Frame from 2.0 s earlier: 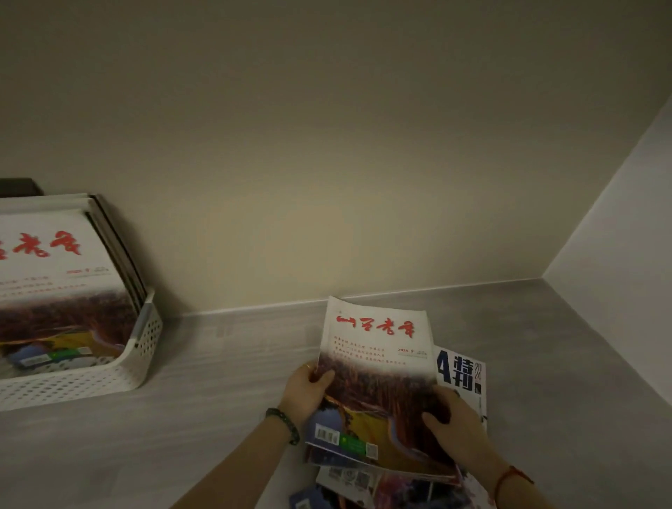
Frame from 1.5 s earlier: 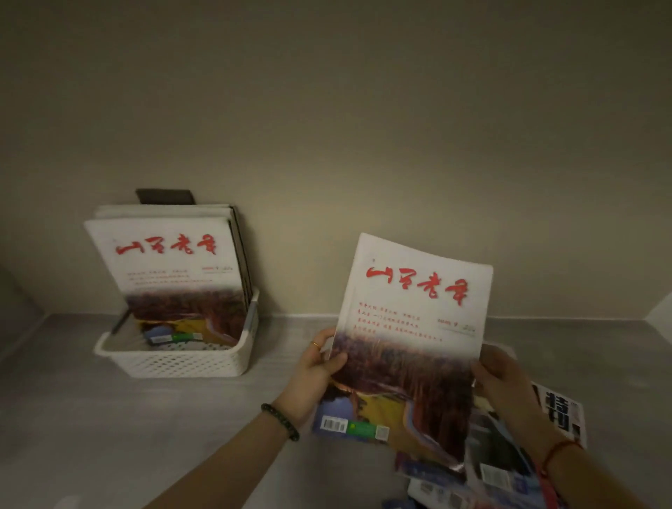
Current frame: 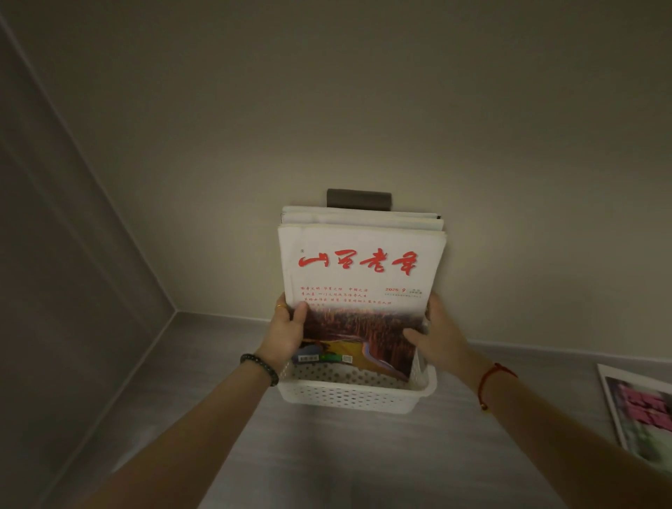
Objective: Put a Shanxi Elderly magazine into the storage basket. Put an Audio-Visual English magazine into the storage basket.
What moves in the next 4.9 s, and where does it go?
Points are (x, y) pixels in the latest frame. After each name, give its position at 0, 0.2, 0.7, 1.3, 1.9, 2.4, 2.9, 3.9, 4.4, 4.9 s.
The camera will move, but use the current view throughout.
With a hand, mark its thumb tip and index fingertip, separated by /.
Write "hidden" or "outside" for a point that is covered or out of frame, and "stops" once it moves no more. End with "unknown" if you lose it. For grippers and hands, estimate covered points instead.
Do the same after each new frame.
Shanxi Elderly magazine with brown landscape cover: (359, 300) (356, 301) (360, 235) stops
Audio-Visual English magazine: (643, 418) (643, 418) (643, 418) (665, 485) (645, 478) (407, 279) (355, 311) stops
Shanxi Elderly magazine with pink cover: hidden hidden hidden (662, 442) (662, 442) (662, 442) (662, 442) (662, 442) (609, 467) (613, 476)
left hand: (304, 303)/(296, 291) (304, 321)/(278, 305) (584, 459)/(557, 433) outside (639, 493)/(649, 473) (349, 308)/(361, 312) (301, 322)/(295, 324) (478, 401)/(472, 407) (649, 480)/(654, 479) outside/(664, 453)
right hand: (402, 329)/(413, 286) (454, 356)/(472, 309) outside outside outside (490, 319)/(492, 307) (414, 326)/(415, 338) (605, 441)/(622, 406) outside outside

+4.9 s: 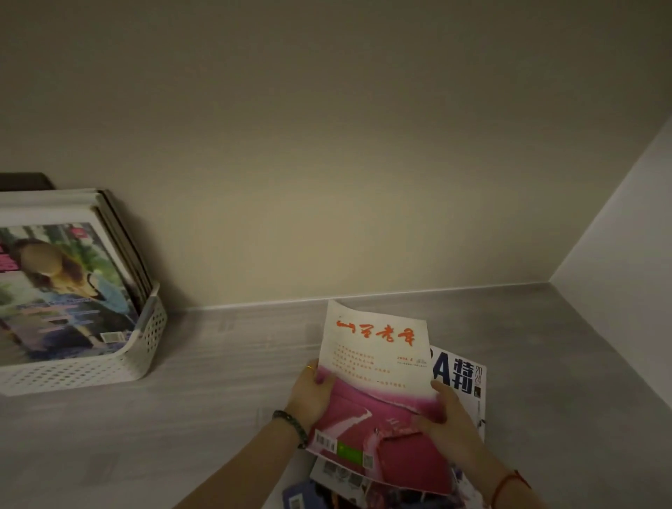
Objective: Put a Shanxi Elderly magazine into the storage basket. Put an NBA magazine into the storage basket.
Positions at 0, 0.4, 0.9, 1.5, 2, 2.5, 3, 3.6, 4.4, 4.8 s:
Shanxi Elderly magazine with pink cover: (378, 394) (346, 341) (124, 251) (116, 293) (98, 293) (52, 284) stops
NBA magazine: (462, 386) (462, 386) (462, 386) (462, 386) (462, 386) (462, 386) (405, 429) (411, 432) (126, 338) (31, 247)
left hand: (334, 371)/(332, 361) (263, 340)/(262, 318) outside outside outside/(7, 284) (27, 368)/(54, 358) (314, 396)/(336, 409) (365, 425)/(365, 406) outside outside
right hand: (411, 419)/(426, 382) (363, 361)/(366, 348) (108, 281)/(113, 277) (120, 292)/(115, 303) (85, 308)/(113, 266) (225, 390)/(257, 353) (440, 480)/(438, 467) (450, 475)/(453, 473) (160, 347)/(169, 336) (54, 266)/(51, 262)

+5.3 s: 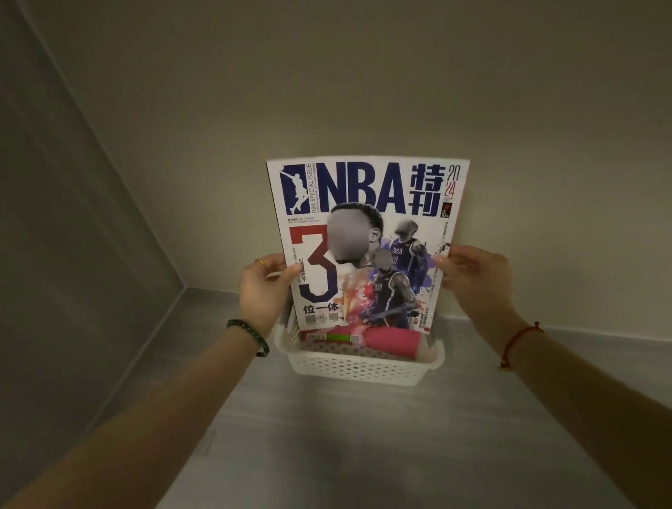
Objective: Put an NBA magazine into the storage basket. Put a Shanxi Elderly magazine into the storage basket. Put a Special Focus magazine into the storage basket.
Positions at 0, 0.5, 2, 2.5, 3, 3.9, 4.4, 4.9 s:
NBA magazine: (364, 247) (369, 284) (328, 265) (328, 265) (328, 265) hidden hidden hidden
Shanxi Elderly magazine with brown landscape cover: hidden hidden outside outside (562, 334) (368, 288) (355, 278) (355, 278)
left hand: (298, 263)/(296, 258) (313, 286)/(305, 271) outside outside (476, 356)/(482, 345) (308, 292)/(299, 275) (341, 321)/(314, 298) outside
right hand: (433, 256)/(431, 249) (410, 300)/(425, 273) outside outside (641, 373)/(635, 344) (417, 297)/(437, 277) (469, 357)/(493, 314) outside

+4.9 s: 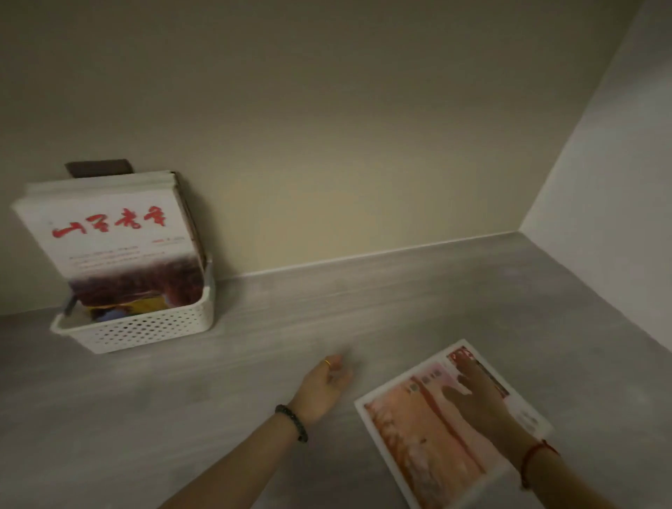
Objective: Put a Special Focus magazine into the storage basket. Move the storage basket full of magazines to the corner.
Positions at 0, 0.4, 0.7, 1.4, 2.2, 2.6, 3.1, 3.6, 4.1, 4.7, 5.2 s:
Special Focus magazine: (449, 425) (431, 430) (424, 415) (231, 248) (199, 286) (198, 284) (199, 287) (197, 290) (185, 306) (318, 334) (572, 381)
white perforated storage basket: (139, 323) (139, 323) (139, 323) (139, 323) (139, 323) (139, 323) (139, 323) (148, 322) (131, 335) (282, 376) (609, 423)
left hand: (351, 368)/(348, 358) (422, 405)/(401, 392) (413, 393)/(426, 388) (110, 275)/(119, 263) (87, 279)/(66, 276) (76, 255)/(79, 249) (76, 269)/(58, 266) (154, 303)/(107, 334) (141, 336)/(132, 330) (285, 380)/(288, 362) (583, 399)/(571, 373)
right hand: (441, 387)/(452, 358) (521, 460)/(521, 426) (503, 441)/(504, 406) (237, 254)/(239, 243) (188, 260)/(196, 251) (170, 260)/(181, 230) (162, 253)/(183, 230) (159, 258)/(179, 231) (144, 277)/(163, 251) (316, 334)/(347, 297) outside

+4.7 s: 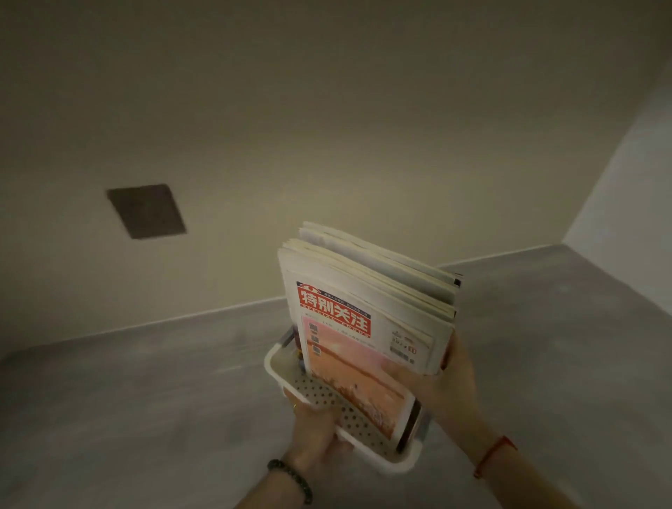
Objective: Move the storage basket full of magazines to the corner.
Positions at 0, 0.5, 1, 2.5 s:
Special Focus magazine: (357, 359) outside outside outside
white perforated storage basket: (341, 417) outside outside outside
left hand: (338, 419)/(341, 398) outside outside outside
right hand: (379, 369)/(411, 326) outside outside outside

